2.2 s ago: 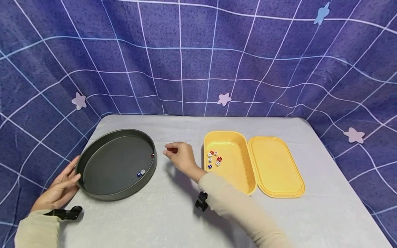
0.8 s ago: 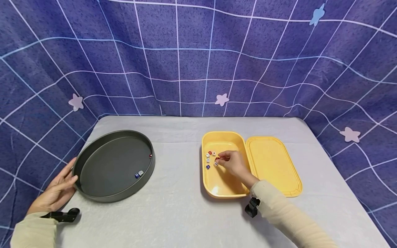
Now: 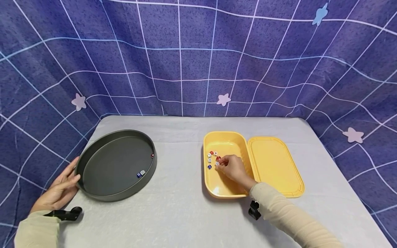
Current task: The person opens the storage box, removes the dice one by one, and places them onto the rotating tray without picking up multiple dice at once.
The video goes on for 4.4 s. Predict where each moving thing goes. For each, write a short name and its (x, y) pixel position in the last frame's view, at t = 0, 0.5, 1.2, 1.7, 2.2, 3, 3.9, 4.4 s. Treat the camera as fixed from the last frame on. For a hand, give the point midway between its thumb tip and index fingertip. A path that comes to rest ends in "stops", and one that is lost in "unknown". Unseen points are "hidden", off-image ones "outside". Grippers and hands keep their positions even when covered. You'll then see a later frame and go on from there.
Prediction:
white die with dark pips: (217, 164) (217, 164) (219, 163) (215, 156) (189, 152) (150, 155) (142, 161) (141, 160)
right hand: (213, 166) (213, 166) (214, 166) (211, 159) (185, 153) (146, 156) (137, 162) (137, 160)

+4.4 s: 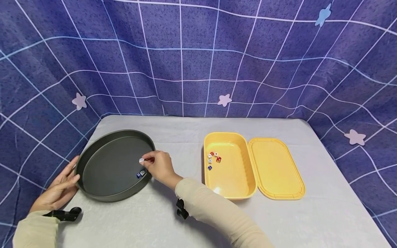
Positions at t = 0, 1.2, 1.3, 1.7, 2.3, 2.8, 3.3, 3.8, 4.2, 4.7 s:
red die with white pips: (218, 159) (218, 159) (218, 159) (218, 159) (218, 159) (218, 160) (219, 160) (221, 158) (217, 150) (183, 142)
right hand: (138, 160) (202, 137) (207, 138) (218, 143) (215, 158) (215, 161) (215, 162) (217, 161) (213, 152) (178, 144)

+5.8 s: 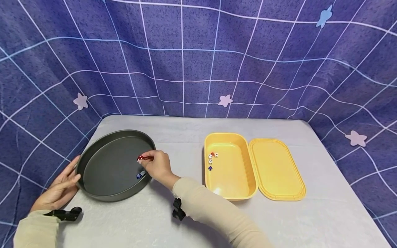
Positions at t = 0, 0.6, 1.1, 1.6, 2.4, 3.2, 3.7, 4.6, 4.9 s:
red die with white pips: (140, 158) (138, 159) (130, 174) stops
right hand: (136, 160) (134, 159) (150, 147) (182, 144) (208, 159) (207, 169) (207, 170) (208, 169) (210, 166)

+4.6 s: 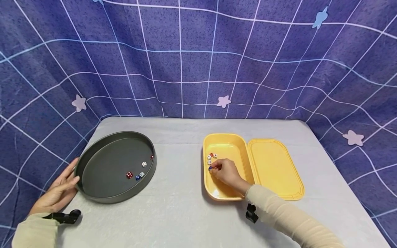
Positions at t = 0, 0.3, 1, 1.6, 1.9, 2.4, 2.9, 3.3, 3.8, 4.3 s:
blue die with white pips: (210, 167) (212, 164) (188, 150) (152, 156) (145, 159) (138, 165) (137, 166) (134, 170) (102, 181) (102, 181)
right hand: (207, 170) (209, 166) (185, 151) (149, 158) (143, 161) (135, 167) (134, 168) (134, 165) (154, 155) (191, 150)

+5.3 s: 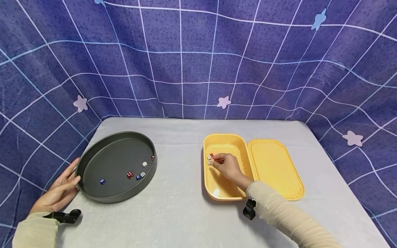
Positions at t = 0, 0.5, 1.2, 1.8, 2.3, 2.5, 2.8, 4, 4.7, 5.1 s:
white die with dark pips: (210, 163) (210, 163) (210, 162) (210, 163) (210, 163) (210, 160) (202, 156) (141, 164) (139, 164) (127, 167)
right hand: (207, 162) (206, 163) (205, 163) (205, 165) (206, 165) (205, 163) (197, 157) (136, 164) (134, 163) (138, 156)

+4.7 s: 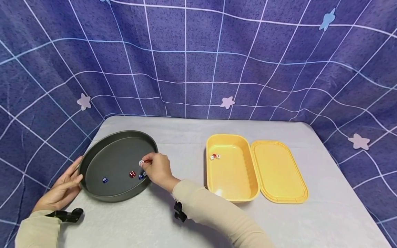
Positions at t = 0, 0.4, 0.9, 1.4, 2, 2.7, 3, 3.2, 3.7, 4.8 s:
white die with dark pips: (141, 163) (130, 166) stops
white die with red dot: (218, 156) (218, 156) (218, 156) (218, 156) (218, 156) (219, 156) (219, 156) (219, 155) (222, 147) (163, 146)
right hand: (137, 163) (141, 155) (169, 141) (207, 137) (216, 151) (215, 158) (214, 158) (215, 158) (218, 150) (158, 148)

